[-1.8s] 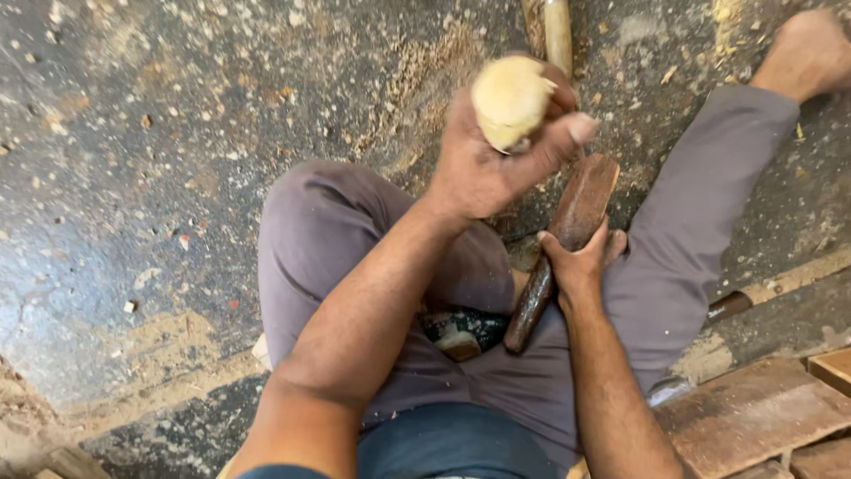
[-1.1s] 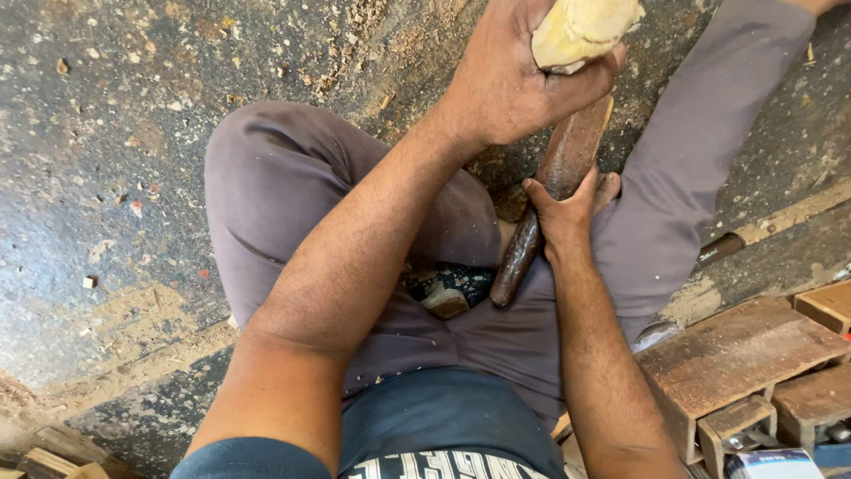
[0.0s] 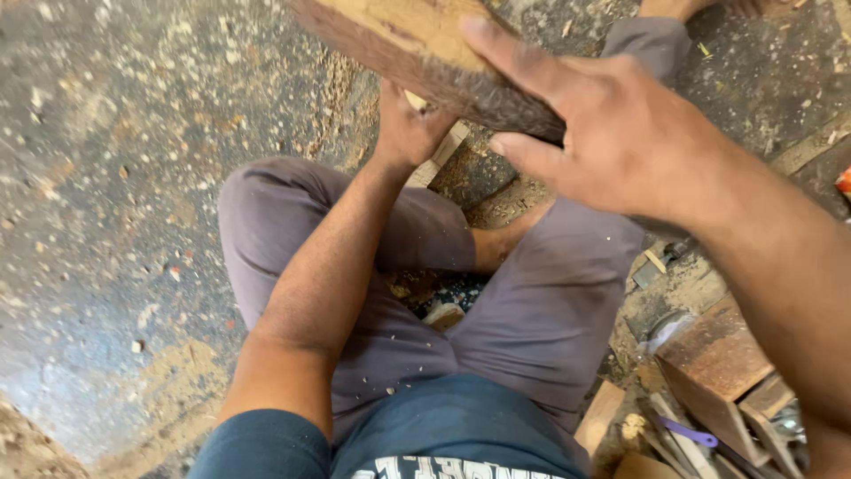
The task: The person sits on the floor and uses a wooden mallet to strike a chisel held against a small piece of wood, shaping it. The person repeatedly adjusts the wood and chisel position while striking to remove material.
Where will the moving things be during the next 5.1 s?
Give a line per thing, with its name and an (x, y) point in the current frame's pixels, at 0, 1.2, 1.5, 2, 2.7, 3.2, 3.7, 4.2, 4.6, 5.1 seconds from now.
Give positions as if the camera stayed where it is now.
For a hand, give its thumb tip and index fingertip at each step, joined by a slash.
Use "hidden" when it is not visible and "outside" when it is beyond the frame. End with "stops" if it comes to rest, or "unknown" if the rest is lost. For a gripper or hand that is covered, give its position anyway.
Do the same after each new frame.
chisel with pale wooden handle and teal blade: (418, 101) (434, 118) (437, 121) (426, 112) (402, 93) (405, 194) (538, 128) (552, 131) (543, 131) (541, 133)
brown wooden club mallet: (479, 87) (494, 127) (641, 124) (488, 144) (589, 284) (523, 218) stops
wooden beam with mortise slots: (440, 154) (440, 154) (440, 154) (440, 154) (440, 154) (440, 154) (382, 141) (373, 129) (355, 121) (331, 121)
left hand: (467, 92)/(459, 95) (468, 127)/(464, 115) (468, 125)/(457, 129) (471, 144)/(468, 113) (436, 90)/(417, 58) (379, 157)/(349, 90) (244, 334)/(241, 318) (266, 346)/(256, 326) (240, 332)/(260, 322) (158, 351)/(214, 312)
right hand: (510, 123)/outside (513, 200)/(506, 74) (522, 197)/(527, 73) (512, 214)/(521, 129) (572, 307)/(609, 258) (423, 253)/(447, 198) (491, 189)/(520, 142) (500, 187)/(530, 145) stops

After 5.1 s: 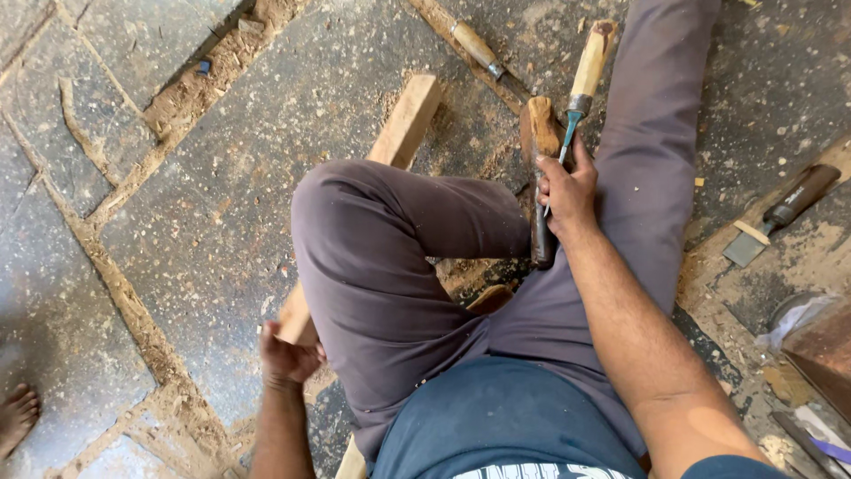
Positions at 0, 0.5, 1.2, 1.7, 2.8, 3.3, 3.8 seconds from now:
chisel with pale wooden handle and teal blade: (578, 106) (583, 111) (589, 98) (516, 110) (559, 128) (563, 88) (551, 113)
brown wooden club mallet: (539, 178) (539, 178) (539, 178) (539, 178) (605, 214) (759, 294) (737, 303)
wooden beam with mortise slots: (396, 140) (439, 147) (463, 163) (425, 139) stops
left hand: (276, 324)/(317, 304) (364, 328)/(348, 308) (385, 308)/(372, 295) (282, 194)/(263, 175) (565, 161)/(574, 84) (532, 126)/(522, 105) (556, 146)/(546, 119)
right hand: (539, 162)/(570, 127) (542, 164)/(571, 130) (550, 155)/(577, 120) (512, 188)/(513, 127) (580, 182)/(618, 148) (750, 263)/(758, 227) (730, 280)/(727, 260)

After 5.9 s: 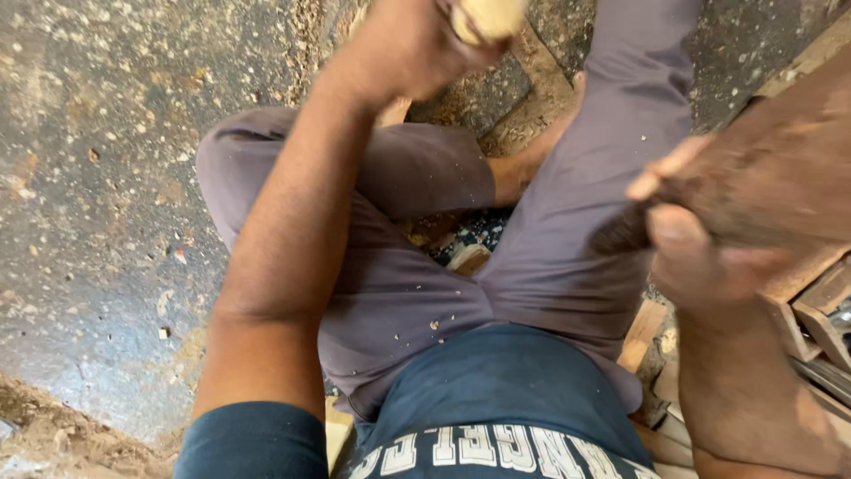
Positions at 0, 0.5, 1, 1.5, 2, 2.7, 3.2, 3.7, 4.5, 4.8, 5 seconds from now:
chisel with pale wooden handle and teal blade: hidden (468, 3) (469, 54) (380, 18) outside outside outside outside outside (384, 17) outside
brown wooden club mallet: (758, 180) (582, 123) (641, 138) (589, 96) (794, 45) (592, 52) (595, 64) outside stops
wooden beam with mortise slots: (394, 113) (394, 113) (394, 113) (394, 113) (394, 113) (394, 113) (394, 113) (394, 113) (315, 19) (300, 34) (319, 23)
right hand: (625, 184)/(761, 65) (581, 189)/(674, 81) (587, 194)/(687, 97) (593, 155)/(624, 70) (680, 147)/(789, 3) (628, 119)/(682, 27) (590, 96)/(632, 35) (468, 126)/(495, 33) (444, 40)/outside (427, 61)/(410, 13) (460, 42)/outside

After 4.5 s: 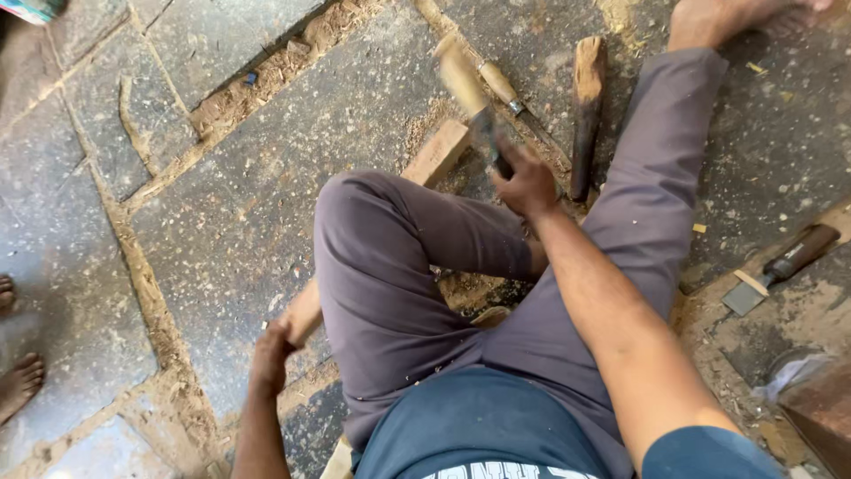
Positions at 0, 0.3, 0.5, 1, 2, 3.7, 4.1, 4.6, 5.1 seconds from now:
chisel with pale wooden handle and teal blade: (481, 120) (465, 155) (508, 116) (583, 104) (575, 113) hidden (470, 90) (554, 128) (528, 130)
brown wooden club mallet: (586, 113) (586, 113) (586, 113) (586, 113) (586, 113) (586, 113) (602, 104) (578, 153) (580, 161)
wooden beam with mortise slots: (429, 160) (414, 165) (429, 161) (472, 174) (460, 172) (448, 170) stops
left hand: (289, 325)/(291, 320) (239, 286)/(252, 292) (265, 308)/(265, 303) (361, 328)/(350, 302) (398, 313)/(390, 296) unknown
right hand: (502, 169)/(501, 134) (493, 184)/(483, 154) (514, 171)/(520, 130) (551, 162)/(583, 123) (549, 169)/(580, 131) (600, 147)/(624, 103) (617, 155)/(649, 134) (676, 169)/(755, 88) (647, 233)/(679, 182)

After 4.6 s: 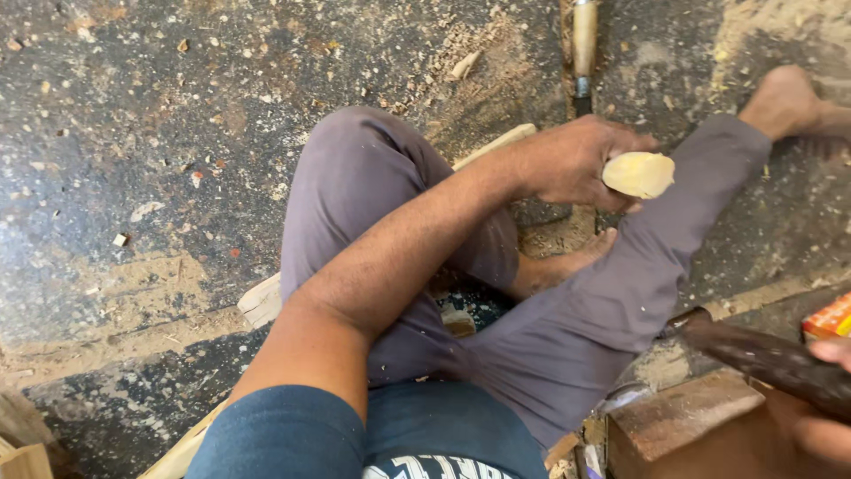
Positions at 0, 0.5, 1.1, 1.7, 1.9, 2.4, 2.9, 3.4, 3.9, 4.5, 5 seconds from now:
chisel with pale wooden handle and teal blade: (636, 174) (615, 165) (548, 50) (610, 98) (652, 141) (642, 254) (669, 249) (665, 248) (660, 275) stops
brown wooden club mallet: (791, 369) (682, 273) (652, 329) (657, 331) (656, 331) (652, 326) (648, 330) (645, 334) (643, 339) (635, 422) (667, 449)
left hand: (632, 212)/(658, 163) (615, 197)/(643, 156) (609, 113)/(605, 90) (646, 140)/(668, 75) (648, 185)/(683, 121) (620, 275)/(675, 237) (672, 264)/(687, 221) (670, 263)/(677, 232) (646, 269)/(665, 244) (638, 270)/(666, 248) (637, 273)/(674, 251)
right hand: (794, 369)/outside (644, 316)/(698, 289) (612, 356)/(636, 351) (609, 347)/(621, 343) (607, 349)/(621, 344) (611, 357)/(634, 350) (615, 359)/(635, 360) (616, 362)/(638, 357) (614, 363)/(636, 357) (663, 426)/(658, 419) outside/(689, 472)

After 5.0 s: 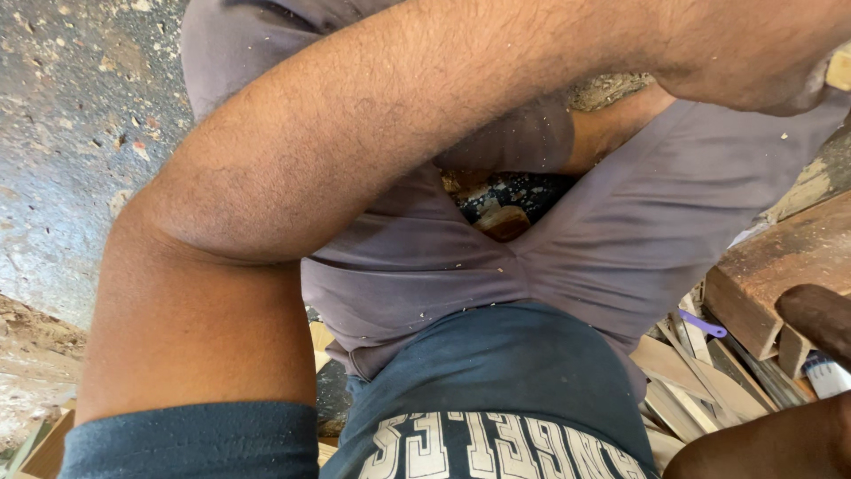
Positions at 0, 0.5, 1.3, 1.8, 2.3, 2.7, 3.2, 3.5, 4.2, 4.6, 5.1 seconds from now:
chisel with pale wooden handle and teal blade: (839, 69) outside outside outside outside outside outside outside outside outside outside
brown wooden club mallet: (818, 319) (839, 346) outside outside outside outside outside hidden outside (770, 184) (714, 171)
left hand: (791, 77)/outside (800, 49)/outside (781, 8)/outside (762, 12)/outside (765, 2)/outside outside outside outside outside outside outside
right hand: (826, 342)/(841, 324) (847, 318)/outside outside outside unknown

